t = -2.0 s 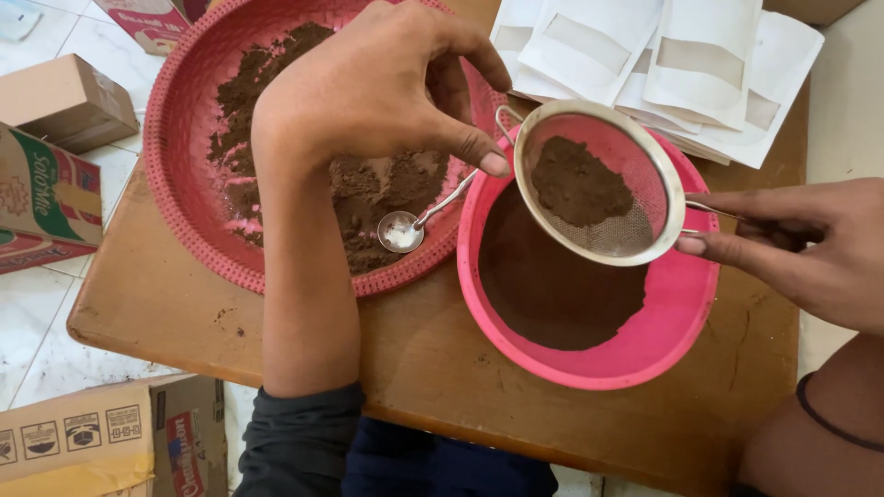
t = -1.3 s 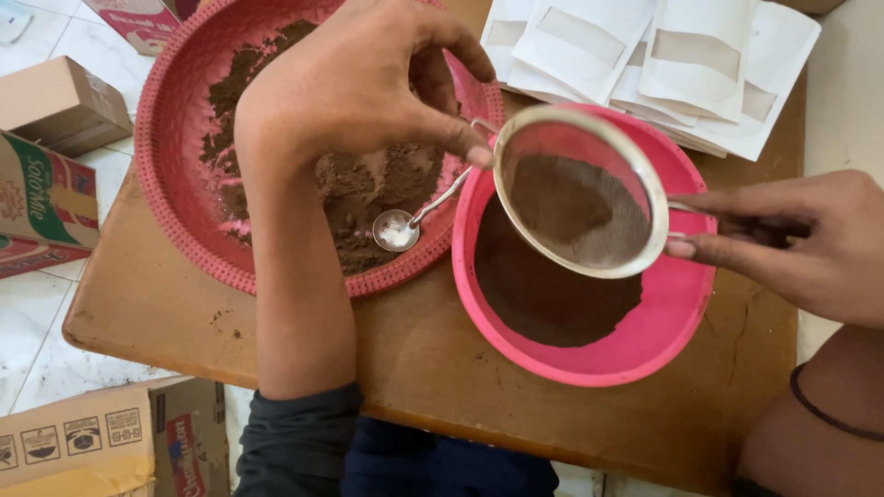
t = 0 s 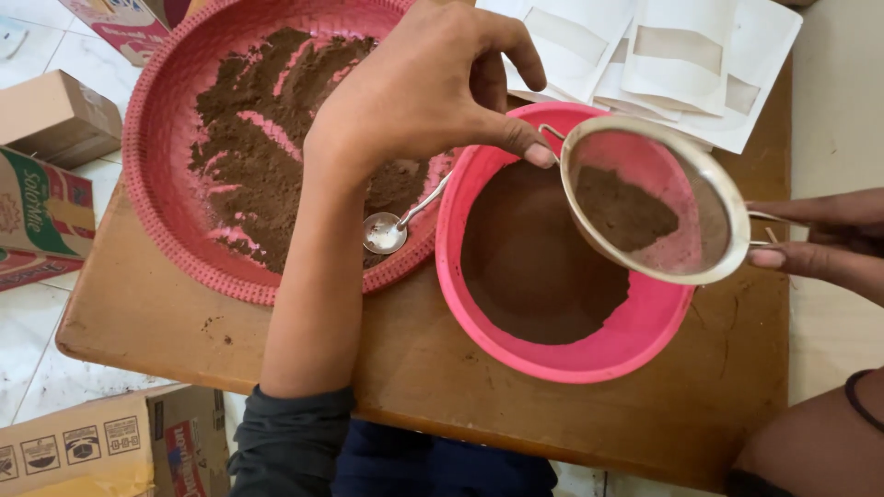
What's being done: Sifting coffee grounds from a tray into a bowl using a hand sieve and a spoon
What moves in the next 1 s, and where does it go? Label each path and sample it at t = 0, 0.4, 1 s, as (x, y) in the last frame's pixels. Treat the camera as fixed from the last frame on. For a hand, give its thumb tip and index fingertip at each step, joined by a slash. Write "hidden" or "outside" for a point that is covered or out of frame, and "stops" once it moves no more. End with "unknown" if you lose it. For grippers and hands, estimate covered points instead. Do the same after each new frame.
left hand: (554, 172)/(530, 96) (566, 185)/(547, 108) (549, 188)/(540, 106)

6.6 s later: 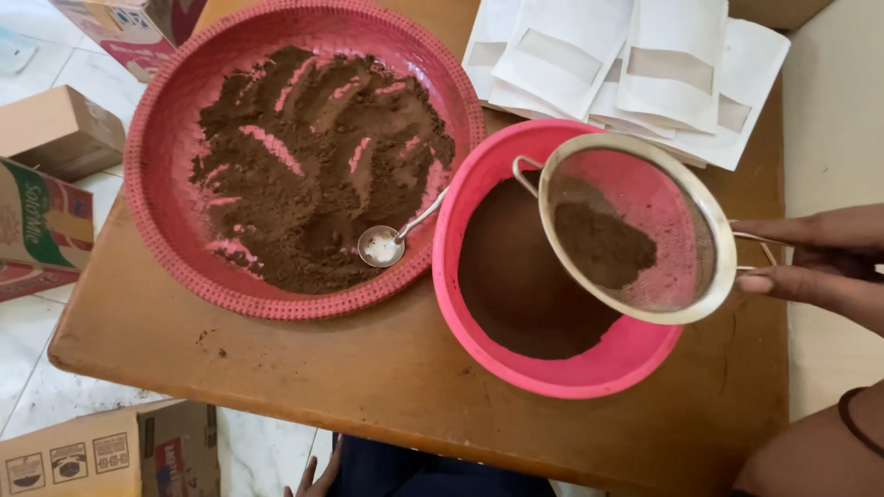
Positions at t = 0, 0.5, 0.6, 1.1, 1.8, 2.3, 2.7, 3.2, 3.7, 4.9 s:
metal hand sieve: (637, 228) (633, 206) (628, 228) (642, 210) (610, 236) (627, 190) (600, 194) (607, 169) (607, 203) (632, 183)
right hand: (748, 280)/(729, 213) (737, 281)/(721, 215) (738, 288)/(720, 221) (749, 287)/(734, 223) (715, 286)/(704, 217) (722, 267)/(712, 203) (702, 260)/(692, 194) (706, 257)/(694, 187) (713, 261)/(703, 192) (735, 259)/(724, 193)

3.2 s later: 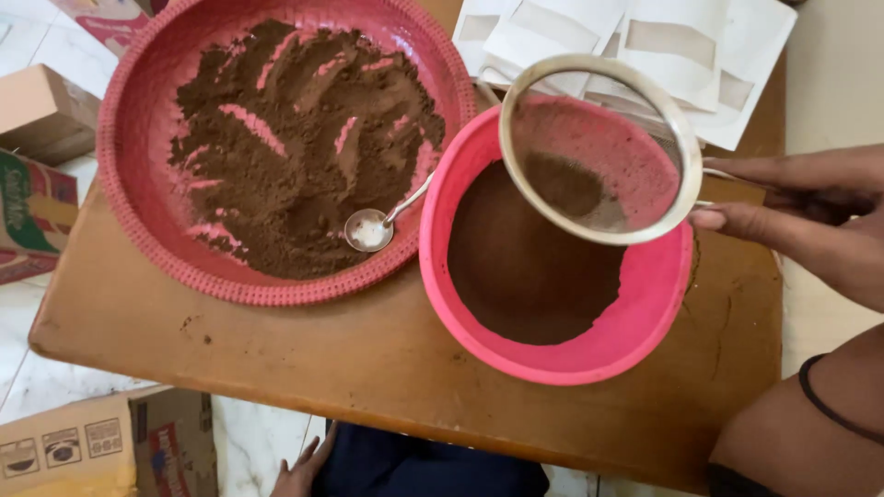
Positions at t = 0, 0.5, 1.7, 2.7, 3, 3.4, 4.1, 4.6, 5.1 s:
metal hand sieve: (601, 149) (601, 186) (627, 165) (621, 195) (617, 189) (623, 200) (621, 217) (608, 203) (550, 162)
left hand: (341, 476)/(336, 425) (341, 478)/(335, 423) (325, 477)/(335, 418) (435, 291)/(440, 272) (576, 29)/(536, 30) (556, 74)/(525, 85) (496, 199)/(481, 176) (502, 174)/(479, 161) (386, 104)/(380, 109)
right hand: (701, 240)/(690, 167) (708, 244)/(700, 173) (731, 242)/(721, 174) (732, 256)/(715, 185) (730, 251)/(715, 189) (747, 266)/(813, 246) (734, 266)/(720, 194) (724, 269)/(717, 228) (657, 250)/(657, 190)

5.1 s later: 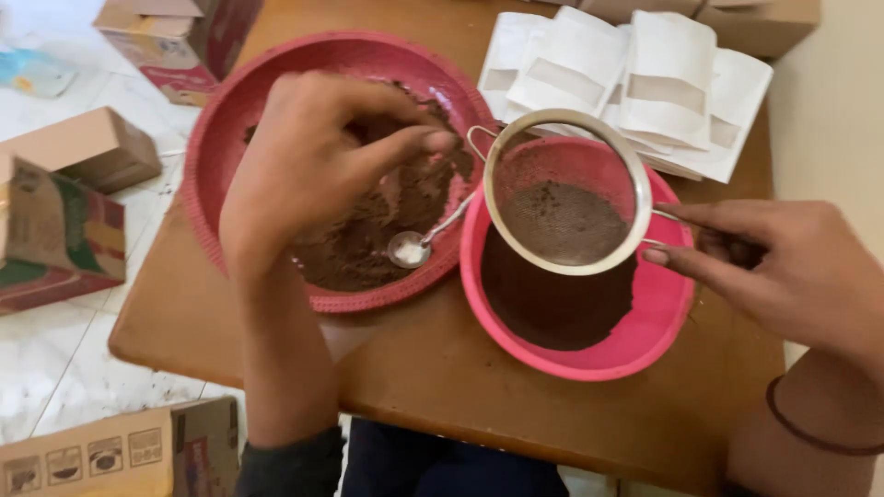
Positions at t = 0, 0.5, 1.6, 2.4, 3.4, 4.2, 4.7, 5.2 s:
metal hand sieve: (568, 192) (402, 137) (362, 171) (371, 175) (350, 176) (304, 190) (282, 169) (325, 172)
pink plastic bowl: (577, 260) (577, 260) (577, 260) (577, 260) (577, 260) (602, 255) (664, 230) (691, 228)
left hand: (451, 148)/(441, 151) (232, 139)/(237, 121) (149, 160)/(157, 117) (191, 131)/(187, 94) (317, 234)/(338, 272) (346, 264)/(375, 255) (347, 258)/(354, 245) (332, 261)/(344, 264)
right hand: (659, 263)/(657, 215) (496, 248)/(502, 226) (419, 268)/(422, 209) (418, 261)/(427, 218) (414, 266)/(396, 269) (422, 302)/(430, 269) (540, 321)/(555, 278) (593, 344)/(624, 319)

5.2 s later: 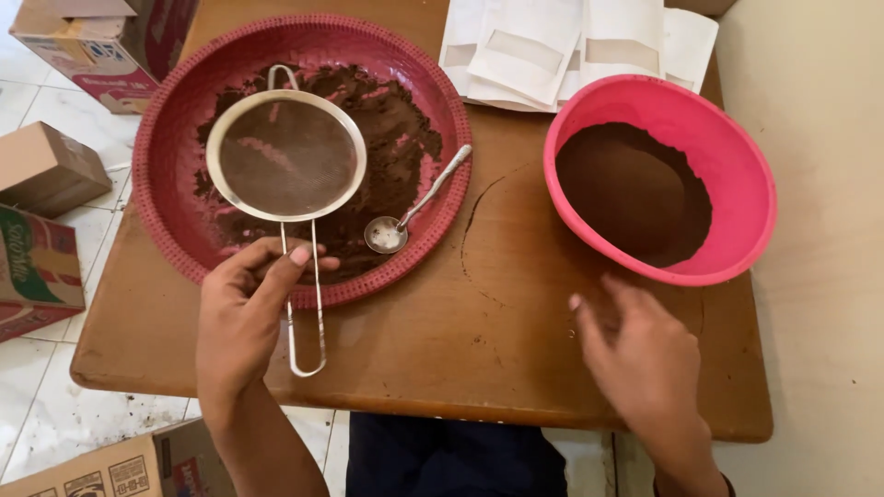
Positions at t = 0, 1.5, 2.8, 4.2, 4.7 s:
metal hand sieve: (286, 155) (200, 176) (164, 179) (133, 235) (169, 207)
metal spoon: (418, 206) (427, 204) (392, 198) (363, 177) (373, 142)
left hand: (305, 247)/(318, 251) (219, 284)/(190, 287) (180, 298)/(175, 308) (54, 331)/(72, 340) (71, 309)/(75, 299)
right hand: (578, 302)/(605, 274) (440, 141)/(483, 146) (380, 170)/(375, 150) (358, 160)/(361, 156) (382, 127)/(384, 122)

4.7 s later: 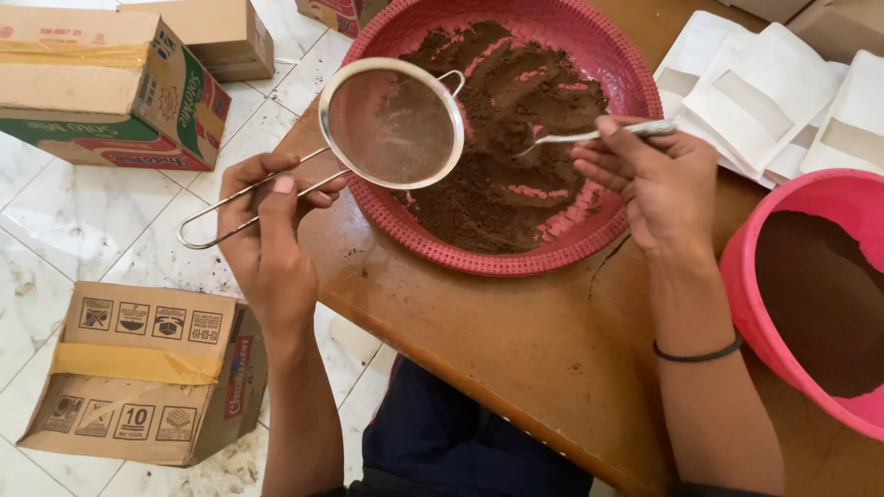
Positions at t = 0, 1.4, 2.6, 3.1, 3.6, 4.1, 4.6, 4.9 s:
metal hand sieve: (391, 123) (408, 131) (381, 131) (404, 137) (460, 152) (434, 137) (446, 144) (469, 136)
metal spoon: (573, 137) (641, 131) (524, 188) (588, 153) (538, 160) (504, 142) (616, 170) (604, 228)
left hand: (281, 177)/(286, 170) (303, 197)/(302, 192) (275, 206)/(272, 198) (309, 200)/(309, 196) (353, 206)/(354, 204) (337, 209)/(342, 209) (386, 236)/(397, 222) (461, 252)/(455, 244)
right hand: (599, 128)/(598, 123) (650, 134)/(640, 120) (542, 173)/(540, 172) (612, 140)/(607, 135) (561, 161)/(556, 145) (564, 185)/(536, 183) (663, 168)/(650, 166) (637, 234)/(629, 219)

